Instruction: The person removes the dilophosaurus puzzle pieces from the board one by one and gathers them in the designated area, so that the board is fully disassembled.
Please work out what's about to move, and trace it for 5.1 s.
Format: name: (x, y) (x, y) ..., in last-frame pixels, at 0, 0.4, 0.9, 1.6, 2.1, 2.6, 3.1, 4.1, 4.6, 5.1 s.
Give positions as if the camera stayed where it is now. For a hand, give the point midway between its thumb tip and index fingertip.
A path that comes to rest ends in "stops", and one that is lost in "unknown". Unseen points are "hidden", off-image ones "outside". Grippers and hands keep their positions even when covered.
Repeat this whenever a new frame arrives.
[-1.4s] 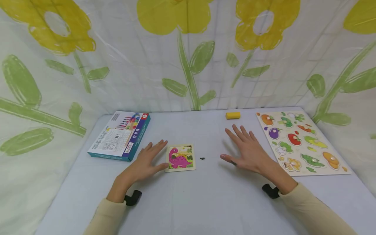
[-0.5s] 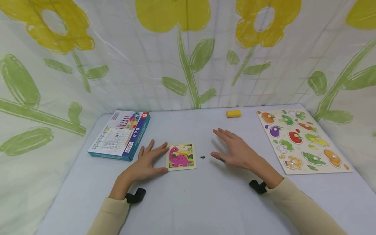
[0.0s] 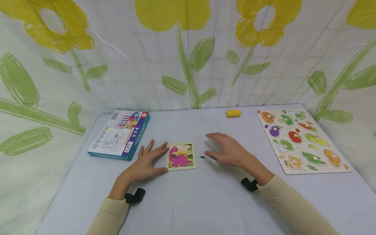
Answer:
right hand: (203, 145) (198, 146) (190, 148) (177, 151) (172, 148) stops

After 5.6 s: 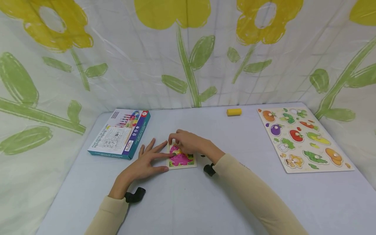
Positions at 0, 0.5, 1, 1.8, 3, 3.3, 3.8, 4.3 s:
jigsaw piece with pink dinosaur head: (174, 148) (174, 147) (174, 147) (175, 146) (202, 145) stops
right hand: (171, 146) (172, 145) (171, 145) (172, 144) (201, 141) stops

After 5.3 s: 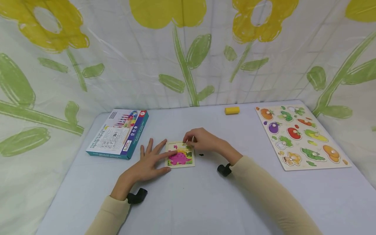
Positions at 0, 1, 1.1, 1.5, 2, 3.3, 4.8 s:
cream jigsaw piece with pink snout: (180, 146) (180, 146) (180, 146) (179, 146) (179, 146) (179, 145) (192, 143)
right hand: (183, 145) (176, 147) (176, 147) (176, 147) (176, 147) (176, 143) (192, 140)

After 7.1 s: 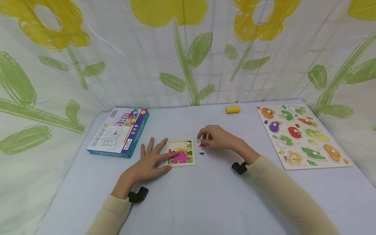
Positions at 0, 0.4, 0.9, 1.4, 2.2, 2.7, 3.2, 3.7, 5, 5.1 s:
jigsaw piece with green foliage: (188, 145) (188, 145) (188, 145) (188, 145) (188, 144) (188, 144) (189, 142) (190, 142) (220, 144) (222, 144)
right hand: (198, 142) (185, 146) (184, 148) (184, 149) (184, 149) (185, 143) (185, 142) (186, 140) (219, 140) (221, 141)

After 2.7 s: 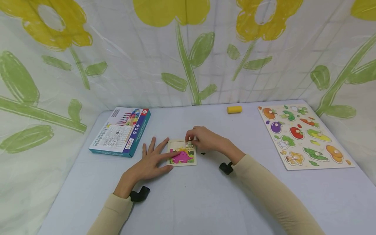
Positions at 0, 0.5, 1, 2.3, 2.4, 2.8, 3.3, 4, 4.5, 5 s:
jigsaw piece with green foliage: (190, 144) (190, 142) (191, 142) (222, 144) (224, 144) stops
right hand: (186, 143) (186, 141) (188, 140) (221, 140) (223, 141) (226, 140) (225, 141) (222, 140) (203, 144) (184, 149)

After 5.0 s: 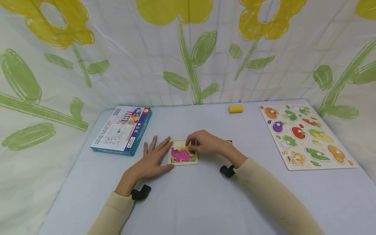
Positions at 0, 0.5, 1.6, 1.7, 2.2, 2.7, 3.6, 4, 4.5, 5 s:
jigsaw piece with pink dinosaur neck: (175, 151) (175, 151) (175, 151) (175, 151) (175, 151) (175, 151) (175, 150) (179, 148) (194, 145) (205, 151)
right hand: (186, 148) (178, 150) (178, 150) (178, 151) (177, 151) (176, 150) (175, 149) (180, 146) (195, 144) (206, 150)

